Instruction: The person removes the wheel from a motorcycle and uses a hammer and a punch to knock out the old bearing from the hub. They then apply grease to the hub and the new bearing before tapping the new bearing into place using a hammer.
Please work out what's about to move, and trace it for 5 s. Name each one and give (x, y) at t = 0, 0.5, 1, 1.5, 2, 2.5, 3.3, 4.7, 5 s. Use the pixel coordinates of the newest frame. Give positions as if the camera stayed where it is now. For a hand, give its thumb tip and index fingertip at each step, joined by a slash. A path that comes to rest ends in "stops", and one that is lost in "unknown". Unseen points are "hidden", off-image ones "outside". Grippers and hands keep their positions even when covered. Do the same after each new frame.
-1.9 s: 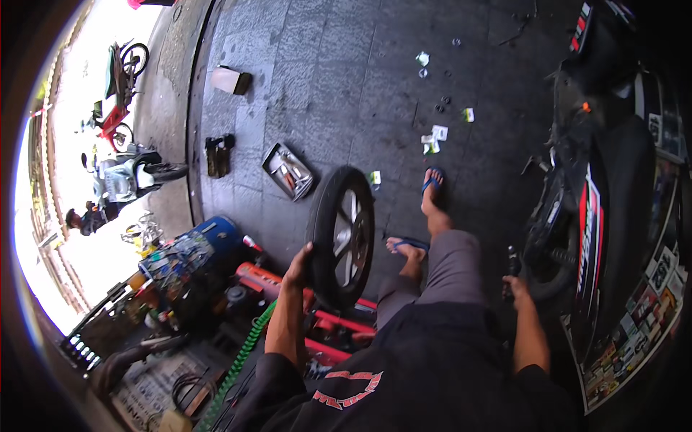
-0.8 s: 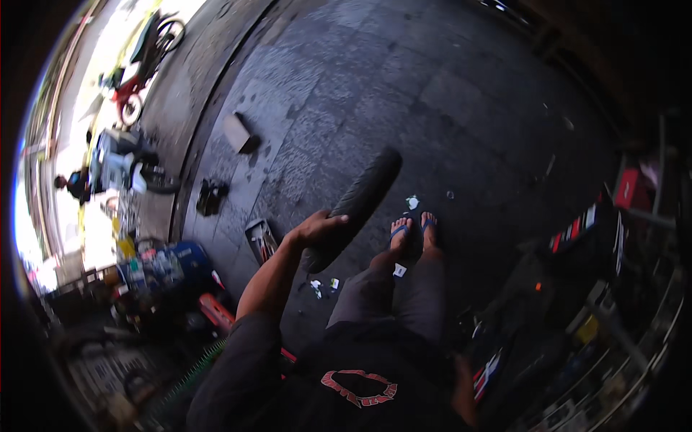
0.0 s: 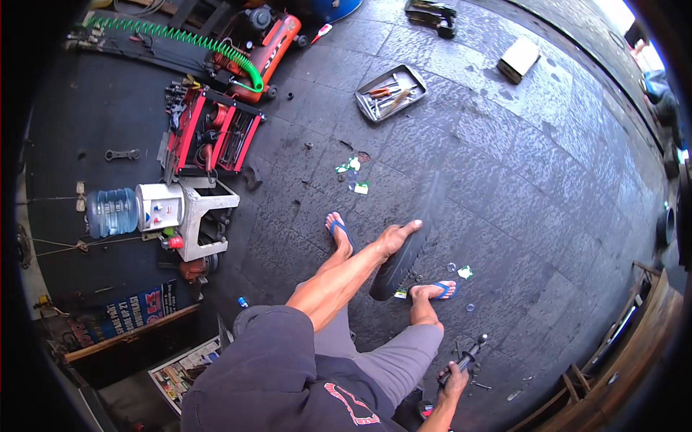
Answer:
motorcycle wheel with brake disc: (411, 238) (314, 203) (276, 191) (296, 215) (312, 197) (328, 155) (311, 150) stops
ball-peen hammer: (465, 359) (416, 254) (401, 159) stops
shiny steel bearing: (308, 146) (308, 146) (308, 146) (308, 146) (331, 139) (355, 132) (347, 131) stops
short metal bolt: hidden hidden hidden (336, 138) (349, 136) (365, 134) (356, 127) stops
left hand: (421, 222)/(417, 238) (273, 179)/(295, 182) (228, 195)/(250, 188) (250, 238)/(259, 240) (273, 230)/(283, 226) (298, 190)/(307, 199) (263, 159)/(267, 161) (235, 151)/(234, 152) (234, 150)/(232, 152)
right hand: (452, 360)/(455, 361) (404, 264)/(408, 269) (402, 170)/(411, 169) (396, 151)/(401, 138) (321, 143)/(318, 144) (360, 134)/(356, 130) (346, 105)/(347, 102) (349, 146)/(355, 145) (353, 166)/(356, 167)

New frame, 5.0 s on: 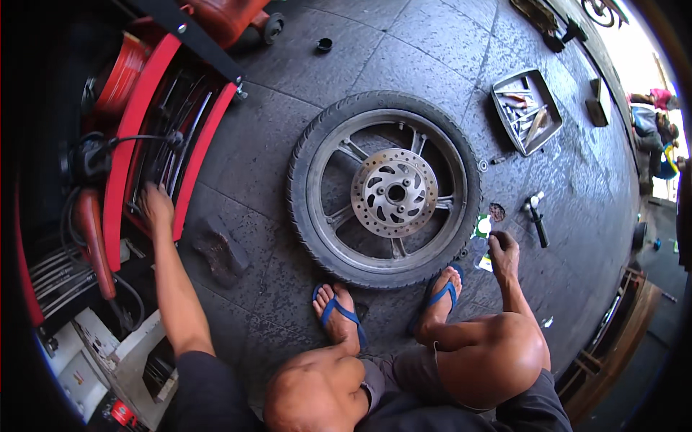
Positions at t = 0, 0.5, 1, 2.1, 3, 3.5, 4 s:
ball-peen hammer: (537, 218) (537, 218) (537, 218) (537, 218) (514, 206) (477, 208) (497, 221)
long steel punch: hidden (436, 196) (428, 193) (404, 192) (395, 200) stops
left hand: (161, 179)/(156, 183) (337, 208)/(307, 197) (312, 222)/(299, 221) (407, 207)/(403, 185) (400, 201)/(399, 191) (402, 198)/(401, 189) (405, 197)/(407, 186)
right hand: (488, 234)/(487, 232) (430, 194)/(424, 191) (416, 192)/(417, 186) (449, 196)/(453, 165) (507, 223)/(507, 216) (480, 244)/(492, 225) (492, 268)/(497, 228)

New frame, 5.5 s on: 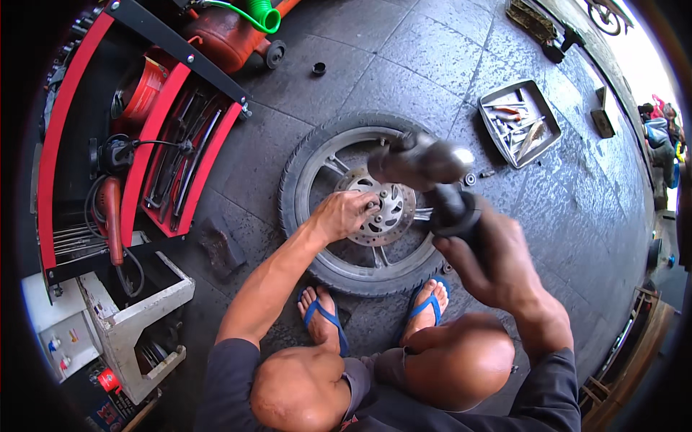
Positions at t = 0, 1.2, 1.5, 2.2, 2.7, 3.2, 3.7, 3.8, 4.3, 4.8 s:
motorcycle wheel with brake disc: (374, 204) (374, 204) (374, 204) (360, 192) (347, 193) (232, 149) (208, 145) (210, 140) (282, 155) (358, 201)
ball-peen hammer: (446, 197) (497, 197) (511, 232) (516, 237) stops
long steel punch: (371, 206) (346, 198) (338, 186) (326, 158) (301, 162) (176, 233) (102, 178) (101, 167) (218, 159) (368, 270)
worn dark bearing: hidden hidden hidden hidden hidden (346, 203) (407, 213) (440, 210) (497, 220) (498, 216)
left hand: (379, 206)/(379, 198) (361, 196)/(360, 192) (355, 182)/(354, 183) (351, 164)/(348, 165) (325, 166)/(328, 169) (227, 237)/(149, 188) (139, 176)/(118, 152) (129, 183)/(111, 155) (263, 252)/(253, 174) (395, 291)/(392, 244)
right hand: (443, 243)/(458, 222) (493, 213)/(503, 211) (486, 227)/(490, 225) (479, 215)/(474, 217) (476, 202)/(466, 200) (300, 153)/(288, 118) (413, 219)/(406, 212) (434, 216)/(430, 209) (496, 219)/(504, 207) (460, 263)/(475, 253)

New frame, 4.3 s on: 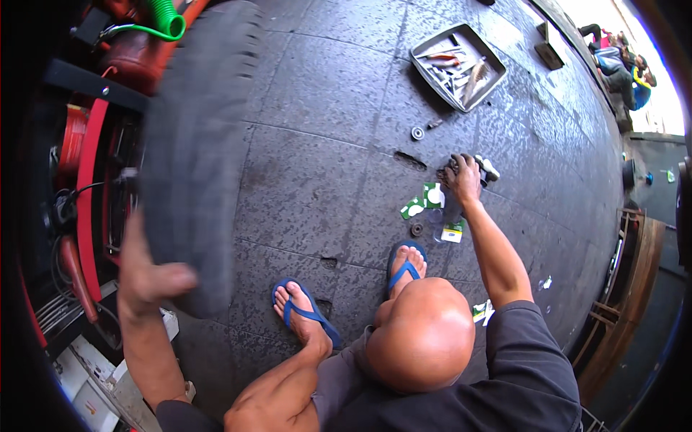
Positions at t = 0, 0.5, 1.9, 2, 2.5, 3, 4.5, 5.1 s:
motorcycle wheel with brake disc: (197, 162) (288, 188) (285, 193) stops
long steel punch: (130, 189) (325, 256) (349, 288) stops
small clear plastic packet: (436, 219) (440, 208) (359, 222) (343, 236) (279, 206) (273, 196) hidden hidden
left hand: (189, 273)/(171, 192) (361, 269)/(342, 221) (362, 243)/(379, 251) (349, 222)/(371, 230) (289, 195)/(287, 197) (285, 188)/(274, 195) (129, 313)/(134, 308) unknown
right hand: (449, 167)/(454, 153) (422, 221)/(436, 207) (372, 218)/(373, 208) (373, 223)/(369, 216) (301, 192)/(301, 183) (295, 182)/(298, 175) (142, 178)/(138, 162) (190, 234)/(194, 205)

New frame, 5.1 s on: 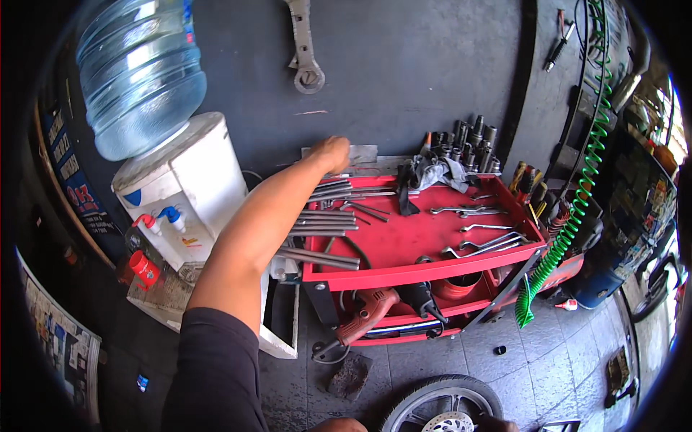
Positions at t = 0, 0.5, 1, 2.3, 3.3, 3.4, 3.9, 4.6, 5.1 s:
thin silver metal strip: (351, 154) (351, 153) (405, 178) outside outside outside (357, 410) (383, 431) (383, 431)
small metal shim piece: hidden hidden hidden hidden hidden outside outside (442, 430) (442, 426)
left hand: (344, 156)/(343, 152) (344, 156)/(346, 151) (431, 158)/(425, 159) outside outside outside (380, 396)/(376, 393) (441, 431)/(440, 426) (440, 426)/(432, 424)
right hand: outside/(478, 425) outside (495, 431)/(500, 422) outside outside outside outside (452, 430)/(451, 428) outside/(445, 431)

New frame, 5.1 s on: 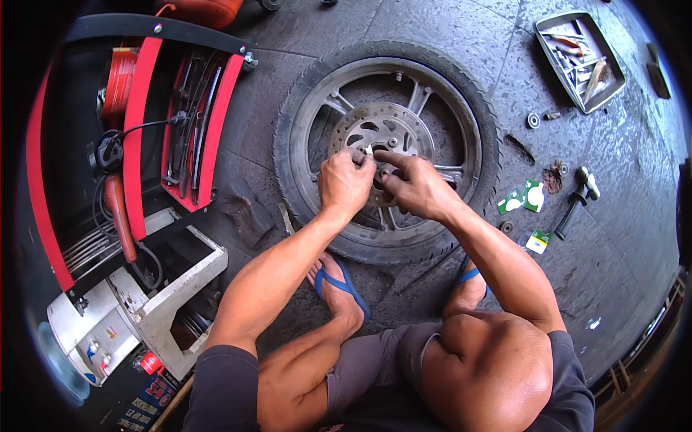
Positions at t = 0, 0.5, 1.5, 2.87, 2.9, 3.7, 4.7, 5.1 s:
shiny steel bearing: (532, 120) (532, 120) (532, 120) (532, 120) (532, 120) (538, 125) (451, 160) (414, 170)
left hand: (370, 153)/(362, 159) (368, 155)/(357, 158) (366, 164)/(367, 144) stops
right hand: (393, 174)/(382, 151) (391, 183)/(377, 156) (387, 185)/(381, 155) (512, 177)/(516, 164) (537, 177)/(544, 166) (543, 135)/(532, 113) (452, 177)/(452, 142) (417, 185)/(412, 150)

